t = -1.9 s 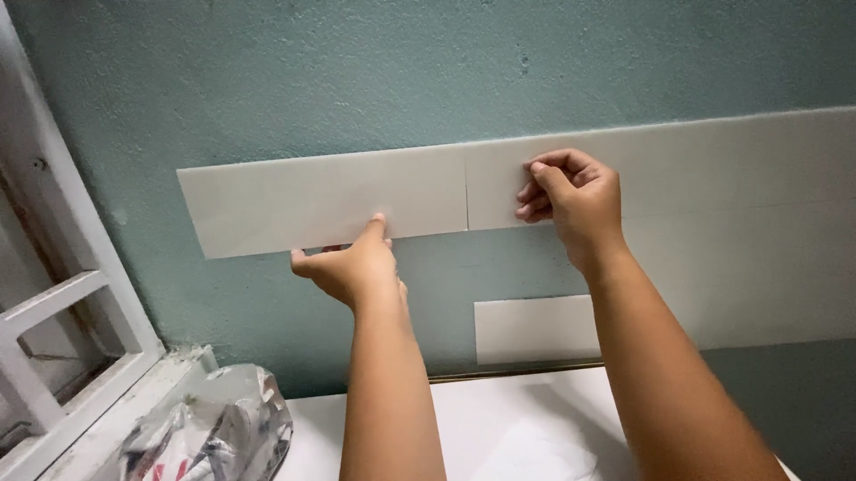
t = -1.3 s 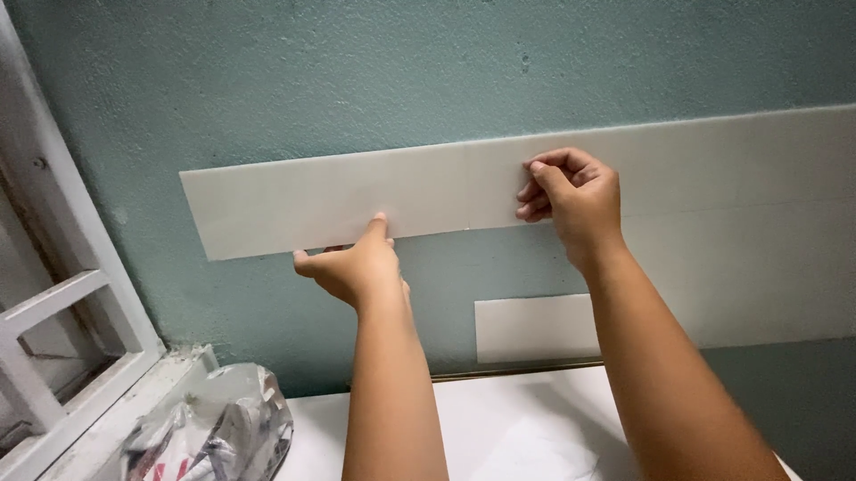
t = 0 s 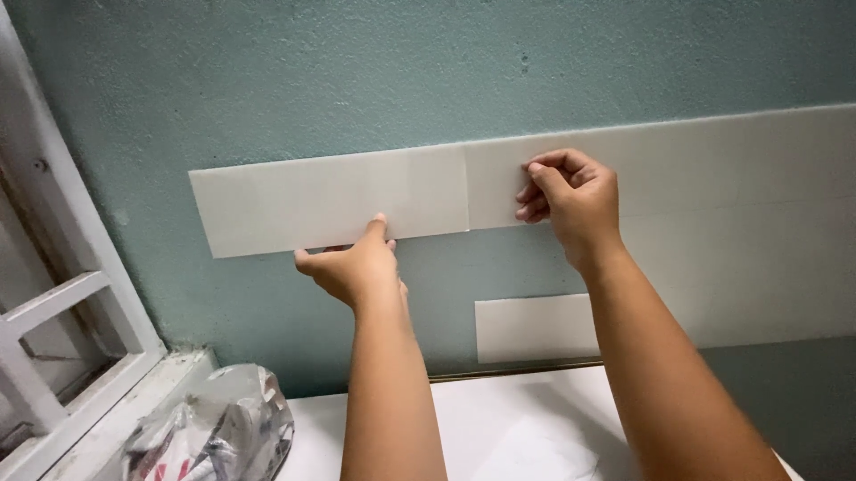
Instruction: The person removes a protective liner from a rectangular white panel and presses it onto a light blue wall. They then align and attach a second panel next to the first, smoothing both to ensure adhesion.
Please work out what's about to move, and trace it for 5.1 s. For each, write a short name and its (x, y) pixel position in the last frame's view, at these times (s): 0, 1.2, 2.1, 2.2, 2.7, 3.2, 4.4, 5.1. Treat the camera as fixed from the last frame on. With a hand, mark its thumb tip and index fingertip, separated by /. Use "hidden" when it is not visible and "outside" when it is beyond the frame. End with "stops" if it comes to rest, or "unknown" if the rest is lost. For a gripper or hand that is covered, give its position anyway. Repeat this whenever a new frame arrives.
right hand: (535, 167)/(525, 166) (534, 168)/(525, 167) (536, 169)/(525, 166) (535, 168)/(525, 166) (535, 169)/(526, 166) (534, 168)/(526, 166) (535, 169)/(524, 166) (501, 193)/(510, 178)

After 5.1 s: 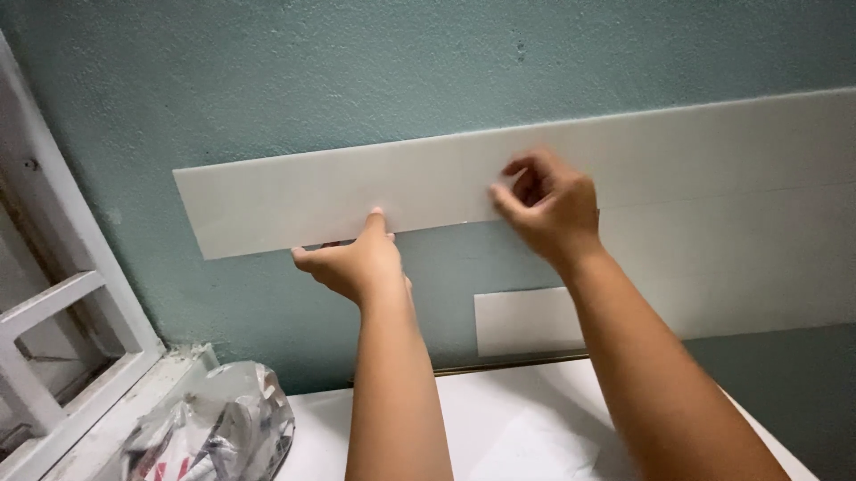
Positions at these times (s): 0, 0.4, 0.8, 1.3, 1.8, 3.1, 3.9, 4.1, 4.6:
right hand: (498, 185)/(506, 170) (477, 215)/(487, 184) (484, 216)/(494, 181) (524, 180)/(503, 174) (522, 177)/(502, 183) (517, 176)/(501, 188) (517, 176)/(502, 186) (511, 182)/(499, 176) (502, 203)/(485, 141)

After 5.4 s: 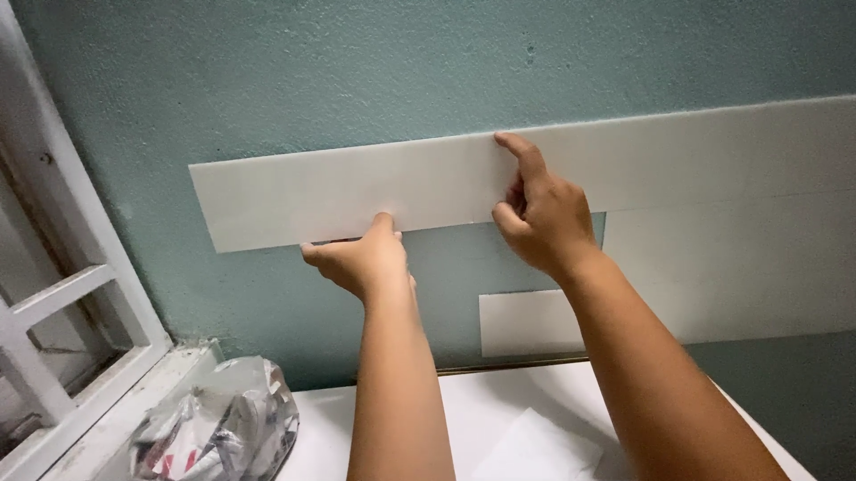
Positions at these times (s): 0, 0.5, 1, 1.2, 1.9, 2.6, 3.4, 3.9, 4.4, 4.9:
right hand: (507, 206)/(499, 139) (512, 207)/(481, 142) (505, 212)/(478, 135) (501, 218)/(468, 145) (502, 234)/(469, 219) (488, 256)/(474, 234) (490, 256)/(476, 235) (486, 241)/(466, 193) (479, 229)/(469, 145) (480, 254)/(472, 210)

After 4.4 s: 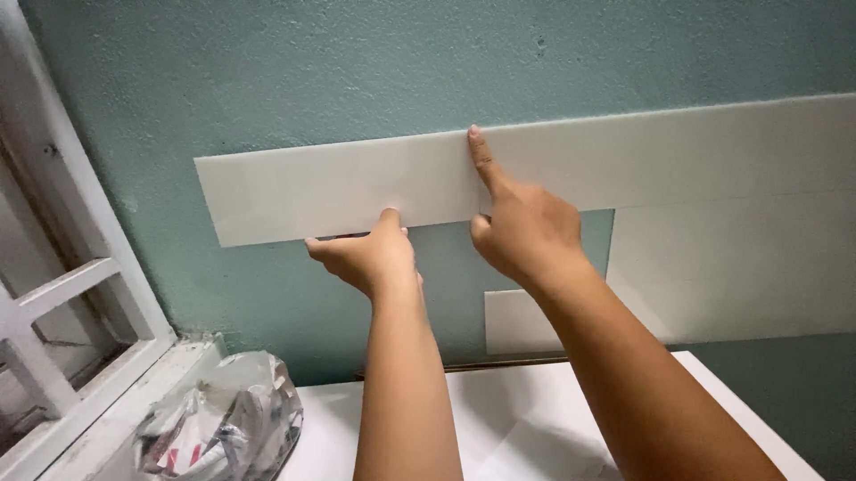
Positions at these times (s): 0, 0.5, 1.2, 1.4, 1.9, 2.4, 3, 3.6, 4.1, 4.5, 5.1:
left hand: (405, 220)/(320, 236) (402, 222)/(317, 238) (401, 220)/(323, 237) (406, 213)/(320, 238) (413, 210)/(326, 233) (417, 208)/(325, 236) (417, 209)/(320, 241) (416, 209)/(320, 240) (413, 208)/(321, 237) (489, 183)/(448, 145) (454, 194)/(382, 166)
right hand: (484, 225)/(475, 140) (485, 251)/(477, 206) (487, 260)/(479, 204) (488, 260)/(480, 202) (491, 256)/(483, 198) (507, 257)/(496, 213) (530, 254)/(513, 221) (514, 270)/(494, 230) (510, 269)/(493, 231) (485, 270)/(473, 244) (514, 265)/(489, 227)

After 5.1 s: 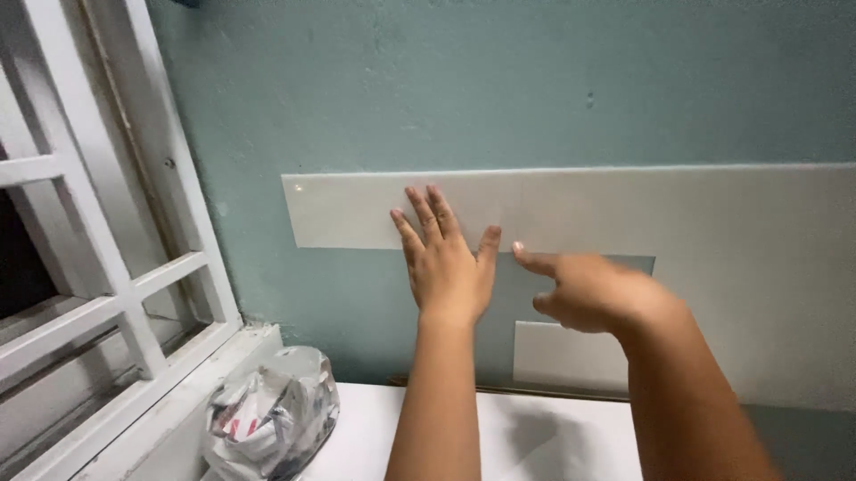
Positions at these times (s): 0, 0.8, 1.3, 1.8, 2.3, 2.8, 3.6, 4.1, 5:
left hand: (494, 225)/(429, 193) (403, 159)/(341, 177) (427, 186)/(339, 146) (351, 190)/(283, 191) (499, 196)/(425, 183) (455, 189)/(381, 176) (346, 190)/(280, 234) (402, 178)/(309, 178) (396, 207)/(305, 198)
right hand: (545, 299)/(525, 258) (552, 263)/(594, 216) (651, 215)/(682, 144) (657, 217)/(686, 151) (652, 223)/(681, 157) (651, 228)/(678, 165) (653, 224)/(681, 165) (656, 230)/(686, 164) (662, 224)/(692, 161)

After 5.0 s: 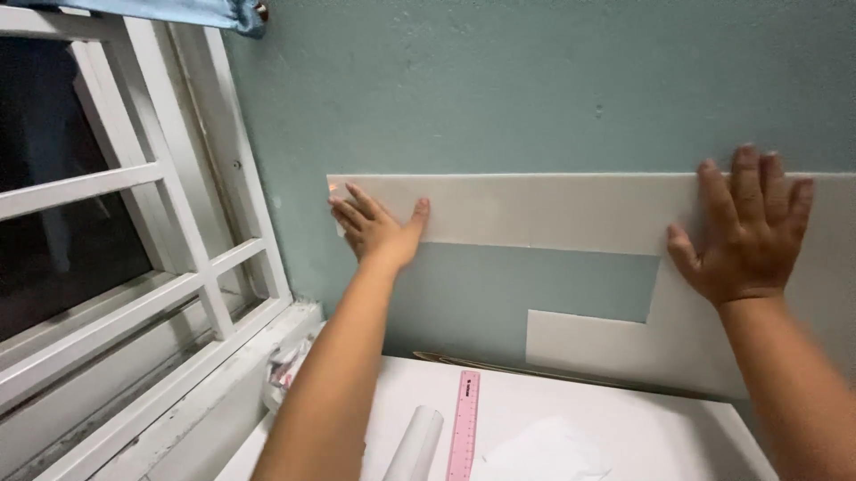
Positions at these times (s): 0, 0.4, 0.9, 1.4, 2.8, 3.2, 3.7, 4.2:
left hand: (424, 200)/(345, 190) (502, 222)/(394, 190) (494, 189)/(384, 169) (387, 156)/(306, 189) (587, 260)/(573, 193) (583, 258)/(557, 186) (460, 196)/(379, 173) (425, 195)/(339, 188)
right hand: (673, 224)/(707, 165) (672, 224)/(708, 162) (671, 223)/(708, 161) (673, 225)/(707, 165) (661, 225)/(694, 164) (669, 256)/(717, 198) (675, 255)/(723, 200) (692, 253)/(741, 202)

